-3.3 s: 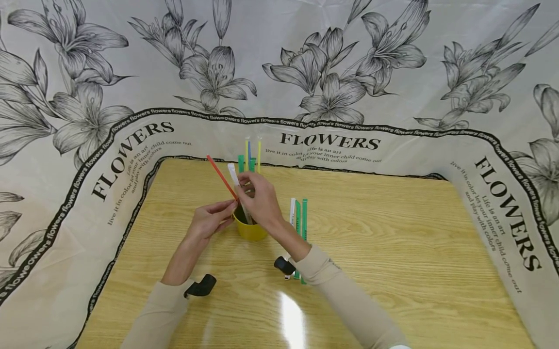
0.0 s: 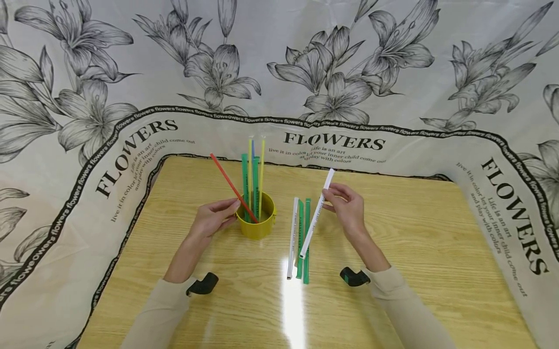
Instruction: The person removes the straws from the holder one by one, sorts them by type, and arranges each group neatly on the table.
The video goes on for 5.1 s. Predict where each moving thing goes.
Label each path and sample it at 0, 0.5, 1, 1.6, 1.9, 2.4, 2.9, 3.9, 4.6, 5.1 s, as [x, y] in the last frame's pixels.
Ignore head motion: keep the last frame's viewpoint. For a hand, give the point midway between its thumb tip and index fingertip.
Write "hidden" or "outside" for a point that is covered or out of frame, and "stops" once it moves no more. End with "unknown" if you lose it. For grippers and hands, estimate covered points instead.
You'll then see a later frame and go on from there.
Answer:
white paper-wrapped straw: [317, 213] [320, 226] [317, 235] [313, 239] [311, 238] [312, 238] [316, 246] stops
right hand: [334, 188] [334, 199] [330, 208] [323, 212] [322, 213] [323, 205] [319, 193] [297, 166] [277, 161] [267, 160]

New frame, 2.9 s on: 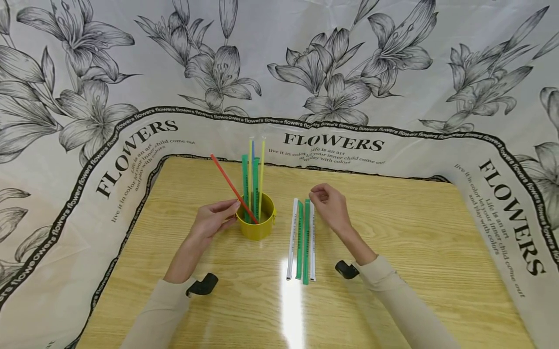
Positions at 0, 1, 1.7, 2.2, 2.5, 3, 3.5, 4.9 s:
right hand: [319, 193] [297, 167] [277, 162] [267, 161] [267, 160] [266, 165] [265, 163] [275, 165]

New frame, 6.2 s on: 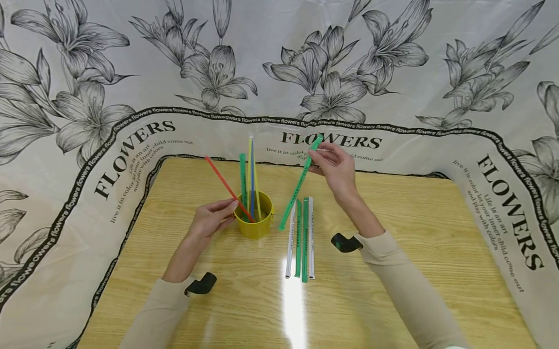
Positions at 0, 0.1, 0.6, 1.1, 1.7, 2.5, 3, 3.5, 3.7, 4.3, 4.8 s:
green paper-wrapped straw: [300, 184] [306, 187] [316, 203] [324, 217] [324, 233] [317, 238] stops
right hand: [321, 150] [325, 153] [334, 168] [338, 184] [335, 199] [326, 205] [325, 207] [325, 197] [323, 191] [312, 177] [296, 169]

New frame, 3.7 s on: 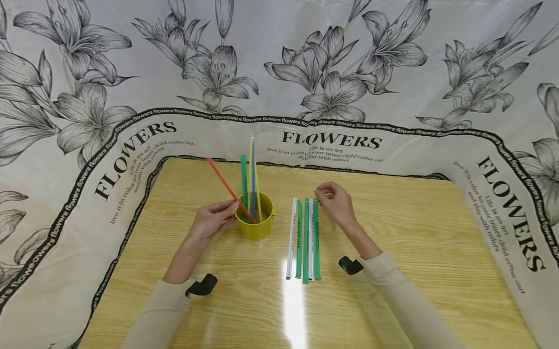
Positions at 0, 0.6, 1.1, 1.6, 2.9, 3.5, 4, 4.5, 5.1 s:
green paper-wrapped straw: [245, 187] [245, 187] [245, 187] [245, 187] [244, 188] [245, 190] [246, 193] [250, 185] [265, 169]
right hand: [324, 190] [313, 176] [297, 168] [281, 161] [251, 159] [250, 165] [254, 176] [260, 164] [282, 140]

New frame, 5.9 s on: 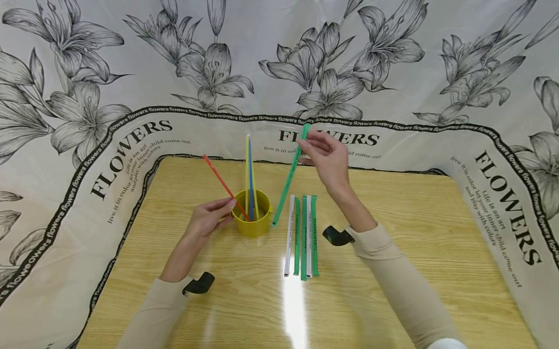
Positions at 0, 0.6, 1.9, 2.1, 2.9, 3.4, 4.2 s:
green paper-wrapped straw: [291, 174] hidden [321, 222] [322, 229] [317, 234] [318, 234] [319, 243]
right hand: [311, 140] [325, 154] [337, 191] [337, 195] [329, 201] [329, 203] [325, 186]

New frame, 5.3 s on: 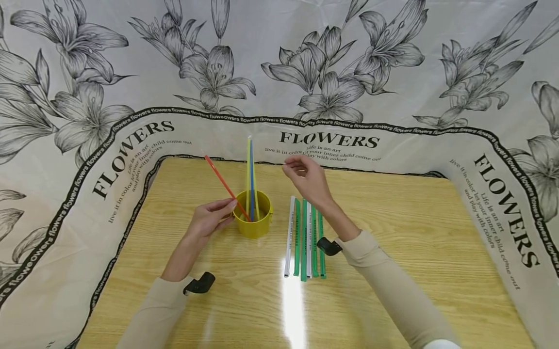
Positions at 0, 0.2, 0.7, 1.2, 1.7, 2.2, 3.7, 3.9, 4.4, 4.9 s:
red straw: [229, 188] [229, 188] [229, 188] [229, 188] [228, 188] [226, 188] [270, 169] [279, 167] [304, 171] [319, 185]
right hand: [293, 166] [284, 164] [262, 167] [240, 178] [233, 184] [232, 187] [283, 155] [295, 151] [319, 154] [333, 167]

